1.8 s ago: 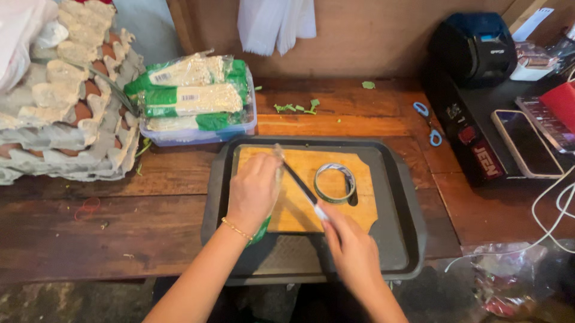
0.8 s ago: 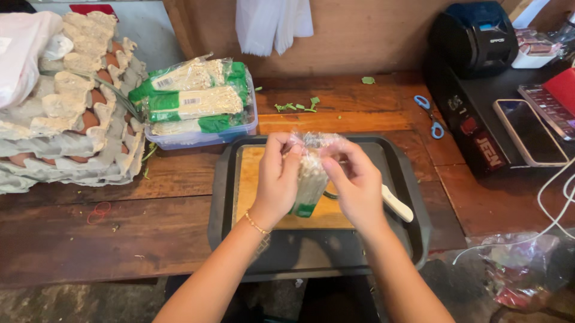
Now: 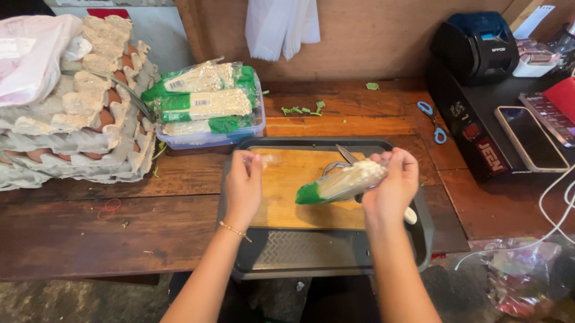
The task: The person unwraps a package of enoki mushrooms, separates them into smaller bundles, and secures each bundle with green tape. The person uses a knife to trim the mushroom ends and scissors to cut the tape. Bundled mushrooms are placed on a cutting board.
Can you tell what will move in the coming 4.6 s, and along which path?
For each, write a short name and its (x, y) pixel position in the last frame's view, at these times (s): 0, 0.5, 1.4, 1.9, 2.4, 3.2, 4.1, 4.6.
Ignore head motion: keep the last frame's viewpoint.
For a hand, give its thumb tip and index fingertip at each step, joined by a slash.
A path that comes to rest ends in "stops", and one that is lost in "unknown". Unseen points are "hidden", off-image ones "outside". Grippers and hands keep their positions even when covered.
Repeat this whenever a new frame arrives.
green and clear plastic mushroom wrapper: (339, 184) (315, 176) (297, 183) (301, 186) (298, 191) (296, 185) (259, 189) (270, 189)
enoki mushroom bunch: (347, 180) (315, 176) (296, 178) (302, 182) (300, 189) (298, 186) (254, 184) (265, 184)
clear plastic strip: (266, 161) (255, 194) stops
left hand: (259, 158)/(255, 162) (325, 204)/(310, 154) (287, 186)/(283, 162) (284, 167)/(302, 161) (306, 152)/(302, 155) (286, 143)/(290, 153) (272, 201)/(230, 185) (232, 180)/(233, 170)
right hand: (401, 153)/(397, 152) (341, 143)/(338, 136) (315, 184)/(311, 188) (321, 174)/(317, 178) (310, 154)/(314, 162) (324, 171)/(317, 179) (288, 183)/(282, 183) (290, 229)/(300, 190)

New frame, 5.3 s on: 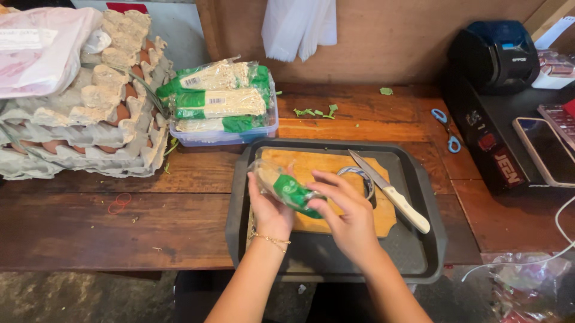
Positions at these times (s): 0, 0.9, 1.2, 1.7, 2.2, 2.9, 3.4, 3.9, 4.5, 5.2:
green and clear plastic mushroom wrapper: (287, 190) (328, 174) (411, 140) (450, 173) stops
enoki mushroom bunch: (279, 184) (306, 188) (291, 172) (232, 162) (221, 167) (268, 185) (280, 191) (282, 183) (289, 197) (286, 192)
clear plastic strip: (270, 198) (270, 198) (270, 198) (270, 198) (296, 210) hidden hidden hidden hidden hidden
left hand: (248, 173)/(269, 161) (284, 179)/(299, 176) (266, 176)/(278, 171) (210, 168)/(222, 159) (197, 172)/(208, 164) (234, 178)/(238, 180) (240, 184)/(246, 186) (295, 194)/(285, 147) (307, 222)/(302, 174) (296, 204)/(296, 172)
right hand: (315, 203)/(317, 182) (371, 136)/(373, 137) (472, 143)/(468, 141) (386, 185)/(392, 169) (306, 236)/(297, 226) (435, 202)/(445, 188) (308, 169)/(305, 171) (297, 167)/(296, 171) (341, 214)/(338, 210) (322, 224)/(318, 213)

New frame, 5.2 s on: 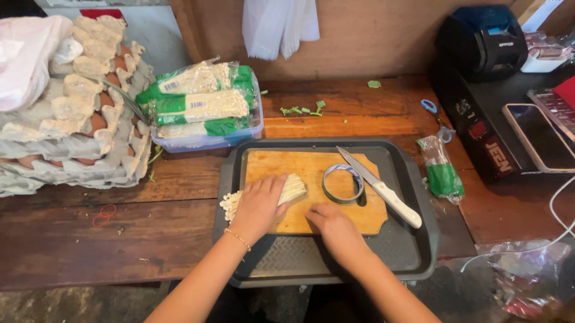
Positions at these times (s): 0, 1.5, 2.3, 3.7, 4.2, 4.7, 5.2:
white-handled knife: (378, 186) (401, 202) (307, 203) (386, 211) (393, 209) stops
green and clear plastic mushroom wrapper: (440, 169) (440, 169) (440, 169) (440, 169) (440, 169) (450, 158) (448, 159)
enoki mushroom bunch: (277, 193) (271, 194) (251, 198) (252, 201) (252, 201) (274, 190) (268, 189)
brown mushroom root end: hidden hidden (298, 182) (303, 189) (357, 198) (400, 195) (448, 192)
left hand: (287, 205)/(285, 173) (294, 196)/(283, 180) (291, 190)/(284, 182) (304, 200)/(301, 183) (355, 208)/(370, 174) (290, 209)/(284, 157) (275, 200)/(271, 168)
right hand: (314, 225)/(308, 213) (401, 217)/(410, 192) (314, 234)/(312, 206) (388, 236)/(392, 211) (385, 187)/(359, 184) (440, 179)/(448, 170) (336, 257)/(322, 245)

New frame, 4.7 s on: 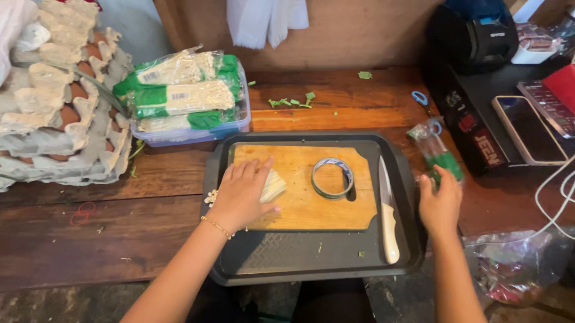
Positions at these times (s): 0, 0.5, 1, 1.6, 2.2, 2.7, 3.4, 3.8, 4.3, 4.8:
enoki mushroom bunch: (262, 188) (256, 187) (230, 173) (198, 191) (173, 201) (140, 213) (313, 225) (297, 213) (283, 211) (272, 206)
brown mushroom root end: (388, 193) (435, 190) stops
left hand: (278, 208)/(271, 155) (263, 199)/(258, 165) (240, 165)/(230, 137) (206, 181)/(211, 168) (176, 191)/(182, 181) (139, 203)/(146, 188) (297, 242)/(322, 202) (274, 226)/(292, 158) (270, 207)/(288, 204) (264, 199)/(276, 191)
right hand: (428, 176)/(436, 166) (325, 255)/(311, 244) (355, 231)/(356, 220) (295, 198)/(295, 186) (277, 203)/(278, 201) (234, 204)/(230, 197) (350, 191)/(321, 205) (316, 213)/(294, 210) (307, 223)/(296, 206) (328, 274)/(320, 228)

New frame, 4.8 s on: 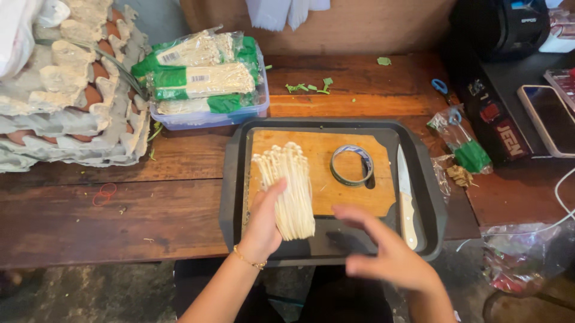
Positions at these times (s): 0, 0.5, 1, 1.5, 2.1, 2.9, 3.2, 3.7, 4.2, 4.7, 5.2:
enoki mushroom bunch: (288, 190) (306, 191) (305, 199) (281, 204) (235, 201) (238, 192) (279, 186) (303, 181) (284, 185) (270, 188) (282, 187)
thick enoki mushroom bundle: hidden hidden hidden (320, 204) (319, 198) (302, 161) stops
left hand: (282, 182)/(294, 175) (308, 192)/(308, 177) (307, 199)/(308, 187) (291, 196)/(298, 194) (236, 181)/(234, 192) (238, 172)/(253, 170) (284, 168)/(289, 147) (305, 187)/(301, 179) (291, 188)/(297, 176) (282, 186)/(294, 180) (287, 190)/(294, 178)
right hand: (348, 257)/(340, 212) (313, 199)/(308, 188) (315, 202)/(310, 191) (314, 202)/(308, 193) (327, 181)/(326, 185) (290, 171)/(297, 150) (288, 197)/(274, 189) (306, 195)/(298, 184) (303, 196)/(300, 182) (299, 194)/(295, 187) (297, 192)/(293, 183)

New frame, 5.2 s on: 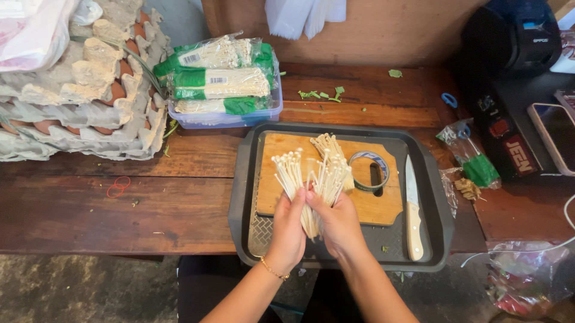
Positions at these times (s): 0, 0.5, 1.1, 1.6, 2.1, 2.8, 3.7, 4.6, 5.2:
enoki mushroom bunch: (296, 189) (282, 192) (197, 188) (280, 182) (285, 187) (271, 186) (273, 189) (174, 196) (172, 199)
small enoki mushroom bundle: (328, 188) (334, 193) (295, 162) (308, 175) (308, 182) (309, 179) (333, 188) (291, 152) (303, 177)
left hand: (301, 192)/(308, 181) (289, 186)/(299, 183) (210, 177)/(213, 193) (288, 173)/(294, 174) (299, 184)/(303, 174) (285, 185)/(292, 179) (280, 182)/(285, 185) (188, 184)/(186, 195) (190, 187)/(186, 195)
right hand: (310, 194)/(307, 186) (320, 189)/(318, 192) (289, 159)/(290, 153) (310, 175)/(302, 161) (299, 196)/(299, 174) (296, 188)/(298, 174) (326, 178)/(327, 171) (277, 163)/(297, 136) (289, 147)/(292, 148)

